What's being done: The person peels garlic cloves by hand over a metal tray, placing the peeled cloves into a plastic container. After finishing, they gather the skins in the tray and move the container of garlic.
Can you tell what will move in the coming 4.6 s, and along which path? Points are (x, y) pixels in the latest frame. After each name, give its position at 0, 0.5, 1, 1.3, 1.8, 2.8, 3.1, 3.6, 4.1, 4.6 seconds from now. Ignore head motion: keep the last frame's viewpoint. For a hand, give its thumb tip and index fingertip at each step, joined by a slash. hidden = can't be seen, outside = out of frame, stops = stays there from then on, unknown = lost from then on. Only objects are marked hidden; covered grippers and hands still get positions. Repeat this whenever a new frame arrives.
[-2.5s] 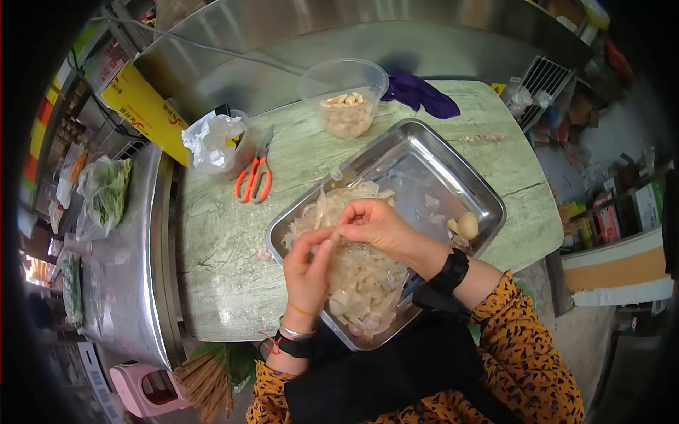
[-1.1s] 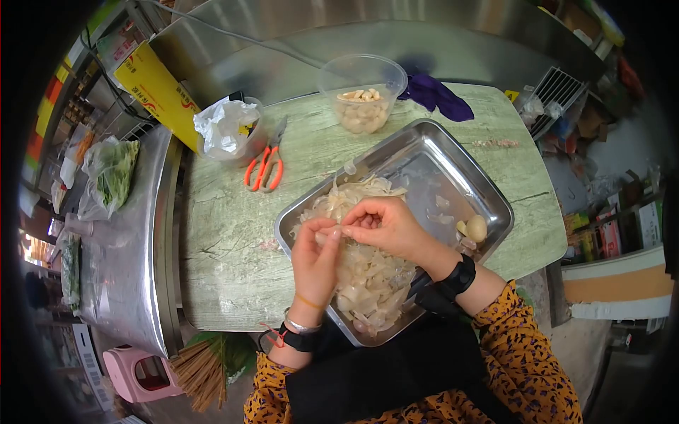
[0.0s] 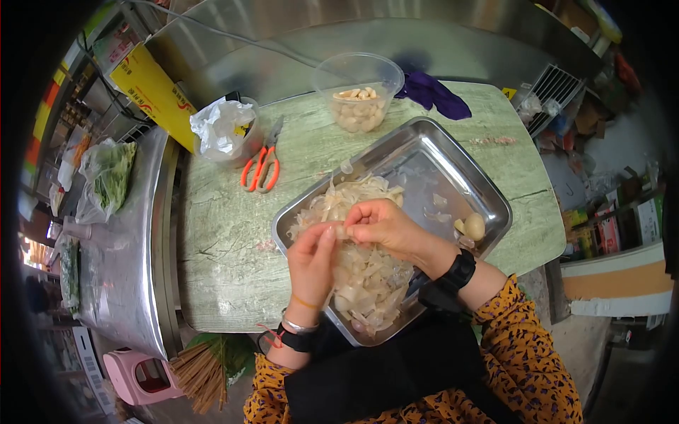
small garlic clove: (338, 230) (327, 228) (314, 230) (285, 238) hidden hidden hidden hidden hidden hidden
partial garlic bulb: hidden hidden hidden hidden hidden (345, 229) (344, 218) (334, 218) (329, 227) (344, 226)
left hand: (332, 234)/(337, 227) (318, 228)/(333, 220) (296, 224)/(319, 216) (262, 231)/(284, 223) (316, 34)/(321, 44) (301, 221)/(300, 208) (340, 233)/(331, 209) (322, 235)/(324, 208) (313, 238)/(312, 219) (336, 233)/(330, 225)
right hand: (350, 234)/(348, 232) (361, 216)/(360, 213) (345, 215)/(341, 214) (338, 238)/(342, 235) (350, 238)/(351, 235) (351, 252)/(340, 219) (351, 236)/(342, 204) (342, 220)/(336, 211) (342, 233)/(327, 217) (345, 246)/(342, 229)

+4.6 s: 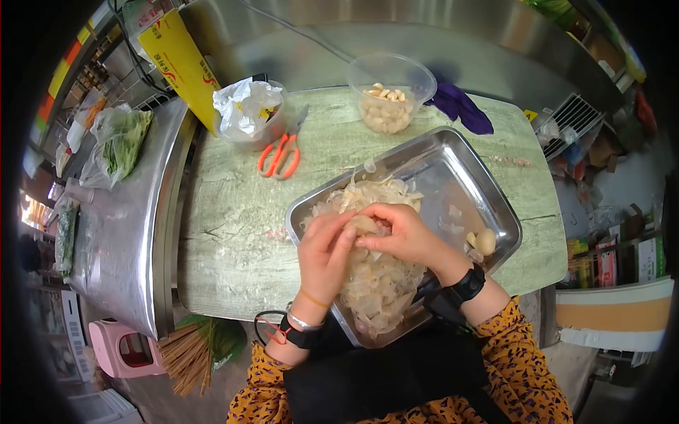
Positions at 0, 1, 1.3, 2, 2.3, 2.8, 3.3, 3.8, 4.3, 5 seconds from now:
partial garlic bulb: (363, 225) (367, 223) (365, 231) (366, 222) (364, 226) (361, 224) (371, 213) (391, 199) (382, 223) (379, 222)
left hand: (355, 231)/(350, 221) (356, 240)/(350, 220) (362, 248)/(355, 230) (356, 236)/(349, 219) (349, 237)/(345, 220) (340, 226)/(346, 222) (354, 225)/(355, 214) (329, 220)/(348, 218) (347, 223)/(356, 227) (350, 229)/(362, 218)
right hand: (362, 245)/(360, 227) (370, 242)/(363, 224) (373, 248)/(366, 232) (363, 239)/(364, 224) (358, 249)/(362, 233) (362, 245)/(354, 233) (370, 228)/(357, 218) (381, 208)/(375, 195) (371, 235)/(368, 229) (364, 232)/(370, 228)

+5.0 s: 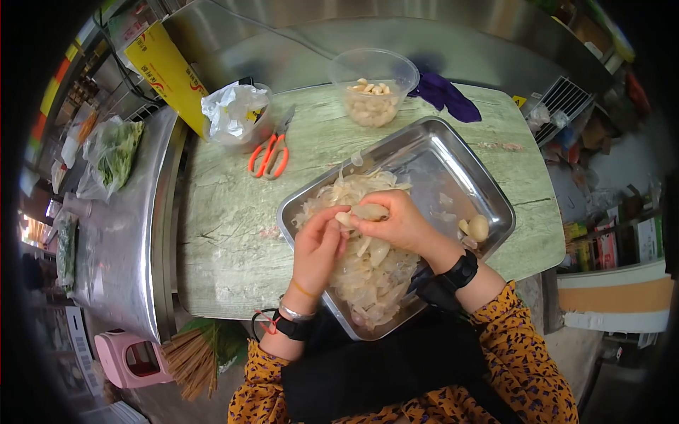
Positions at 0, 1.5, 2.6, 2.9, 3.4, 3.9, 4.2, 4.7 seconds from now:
partial garlic bulb: (367, 213) (360, 223) (361, 234) (350, 232) (351, 223) (347, 224) hidden hidden
left hand: (339, 221)/(350, 210) (344, 226)/(343, 216) (358, 237)/(351, 225) (336, 218)/(344, 220) (359, 230)/(348, 211) (332, 214)/(350, 220) (305, 212)/(331, 219) (335, 218)/(353, 232)
right hand: (353, 224)/(359, 220) (354, 241)/(353, 234) (358, 260)/(360, 253) (355, 257)/(367, 249) (358, 238)/(358, 234) (356, 242)/(352, 248) (360, 227)/(367, 224) (369, 200)/(375, 184)

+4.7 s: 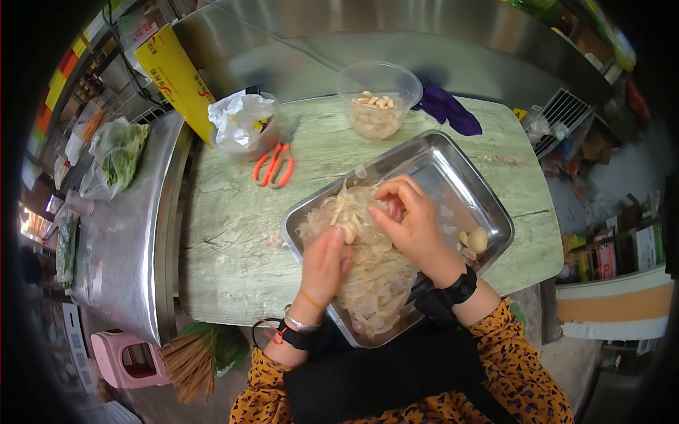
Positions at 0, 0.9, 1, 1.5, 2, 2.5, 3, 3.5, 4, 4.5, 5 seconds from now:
slender garlic clove: (349, 232) (349, 238) (347, 238) (346, 232) (344, 235) (350, 236) (349, 237) (349, 230) (356, 240) (374, 228) (385, 223)
left hand: (339, 229)/(355, 243) (339, 229)/(356, 245) (336, 232)/(355, 247) (337, 228)/(354, 243) (334, 229)/(353, 242) (342, 231)/(355, 245) (340, 231)/(354, 247) (341, 231)/(347, 249) (349, 239)/(357, 253) (347, 238)/(353, 246) (360, 246)/(364, 242)
right hand: (372, 213)/(379, 197) (363, 226)/(354, 223) (365, 227)/(356, 226) (369, 220)/(360, 217) (366, 229)/(358, 223) (363, 231)/(357, 223) (363, 232)/(357, 227) (356, 240)/(359, 227) (363, 238)/(362, 232) (373, 224)/(365, 221) (360, 232)/(359, 231)

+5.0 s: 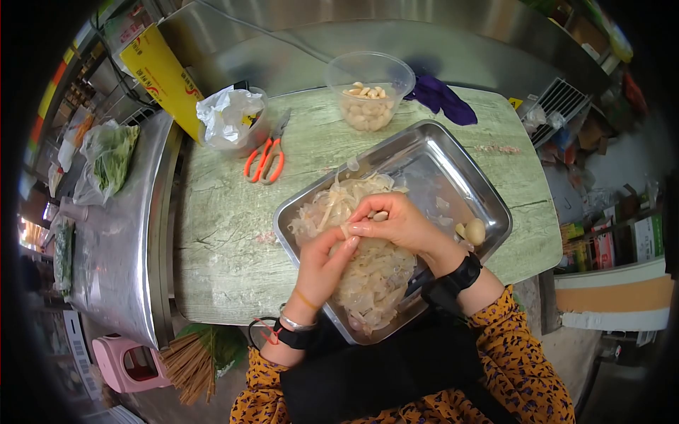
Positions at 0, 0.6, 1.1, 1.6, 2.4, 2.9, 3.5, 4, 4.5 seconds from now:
plump garlic clove: hidden (332, 247) (338, 242) (343, 236) (344, 227) (342, 226) (347, 226) (351, 229) (339, 226)
left hand: (354, 241)/(358, 237) (303, 220)/(328, 198) (341, 230)/(329, 195) (355, 250)/(339, 229) (344, 237)/(343, 223) (346, 238)/(340, 226) (348, 238)/(342, 227) (349, 237)/(348, 224) (330, 225)/(341, 215)
right hand: (353, 227)/(352, 225) (343, 255)/(333, 232) (348, 251)/(337, 232) (348, 237)/(352, 237) (354, 217)/(357, 229) (353, 216)/(356, 227) (360, 226)/(357, 220) (359, 225)/(360, 225) (360, 218)/(357, 216)

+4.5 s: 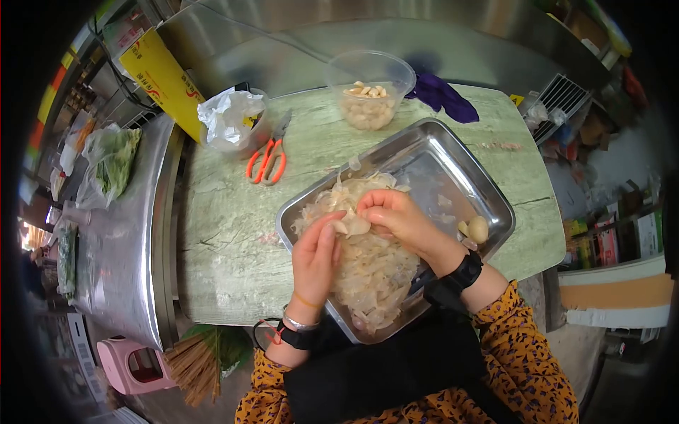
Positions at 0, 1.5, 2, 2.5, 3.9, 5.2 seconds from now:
plump garlic clove: (342, 226) (346, 228) (344, 229) hidden (349, 233) (326, 222)
left hand: (332, 225)/(343, 215) (338, 227)/(336, 223) (333, 224)/(332, 222) (319, 223)/(329, 218) (350, 240)/(349, 226) (316, 219)/(332, 221)
right hand: (362, 218)/(359, 216) (354, 225)/(350, 223) (350, 226)/(350, 231) (370, 196)/(369, 203) (360, 230)/(363, 226) (357, 224)/(358, 221)

